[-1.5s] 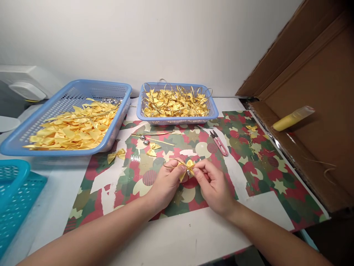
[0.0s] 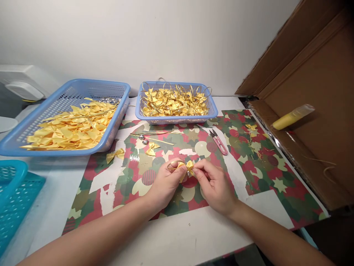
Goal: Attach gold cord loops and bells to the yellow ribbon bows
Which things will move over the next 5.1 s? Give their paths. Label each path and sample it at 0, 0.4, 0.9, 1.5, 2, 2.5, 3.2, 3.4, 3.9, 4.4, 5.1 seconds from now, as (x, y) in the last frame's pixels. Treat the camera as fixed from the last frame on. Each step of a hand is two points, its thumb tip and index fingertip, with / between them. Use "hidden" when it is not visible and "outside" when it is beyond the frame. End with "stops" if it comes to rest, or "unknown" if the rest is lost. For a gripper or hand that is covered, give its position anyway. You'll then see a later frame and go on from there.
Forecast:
yellow ribbon bow with bell and gold cord: (187, 168) (187, 168) (188, 168) (189, 167) (189, 167) (188, 166) (189, 165) (189, 164) (189, 163) (189, 163) (187, 160)
right hand: (196, 169)/(195, 178) (195, 169)/(194, 178) (195, 168)/(193, 177) (198, 165)/(196, 171) (198, 167)/(195, 172) (197, 165)/(194, 171) (194, 164)/(190, 169) (195, 164)/(190, 170) (195, 164)/(191, 170) (195, 164)/(190, 167) (200, 163)/(197, 168)

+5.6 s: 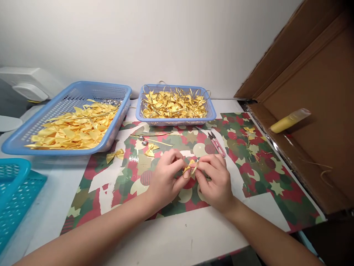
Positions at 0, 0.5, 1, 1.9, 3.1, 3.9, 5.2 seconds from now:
yellow ribbon bow with bell and gold cord: (191, 167) (182, 157) (181, 158) (187, 161) (190, 162) (190, 162) (190, 167)
left hand: (188, 166)/(185, 174) (183, 156)/(180, 166) (182, 158)/(175, 167) (188, 167)/(187, 162) (187, 165)/(184, 166) (188, 166)/(186, 170) (186, 166)/(184, 171)
right hand: (198, 166)/(191, 170) (262, 163)/(262, 165) (266, 163)/(266, 166) (210, 179)/(206, 180) (196, 170)/(198, 178) (195, 169)/(197, 178) (193, 172)/(194, 180)

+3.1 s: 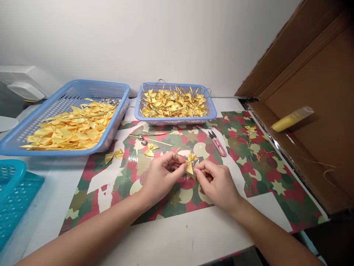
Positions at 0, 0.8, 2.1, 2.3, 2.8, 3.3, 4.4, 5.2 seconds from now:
left hand: (187, 165)/(184, 166) (189, 166)/(187, 170) (187, 166)/(185, 172) (184, 167)/(182, 174) (184, 164)/(180, 172) (187, 162)/(182, 171) (185, 164)/(184, 171) (194, 165)/(185, 174)
right hand: (197, 170)/(198, 178) (195, 169)/(198, 178) (194, 173)/(195, 180) (194, 174)/(194, 182) (193, 175)/(195, 182) (194, 174)/(196, 182) (193, 169)/(194, 178) (193, 168)/(192, 175)

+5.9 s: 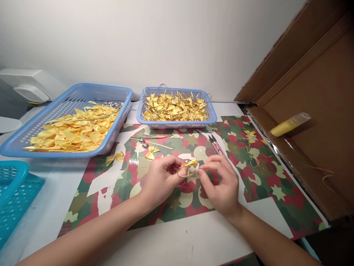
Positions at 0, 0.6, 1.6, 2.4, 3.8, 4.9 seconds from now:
yellow ribbon bow with bell and gold cord: (191, 165) (192, 164) hidden hidden (172, 157) (174, 176)
left hand: (189, 167)/(187, 173) (185, 167)/(184, 173) (191, 168)/(187, 157) (189, 159)/(190, 154) (172, 148)/(172, 163) (181, 165)/(180, 176)
right hand: (200, 171)/(197, 173) (213, 171)/(206, 173) (215, 160)/(217, 162) (182, 144)/(184, 145) (181, 146)/(183, 151) (185, 161)/(184, 168)

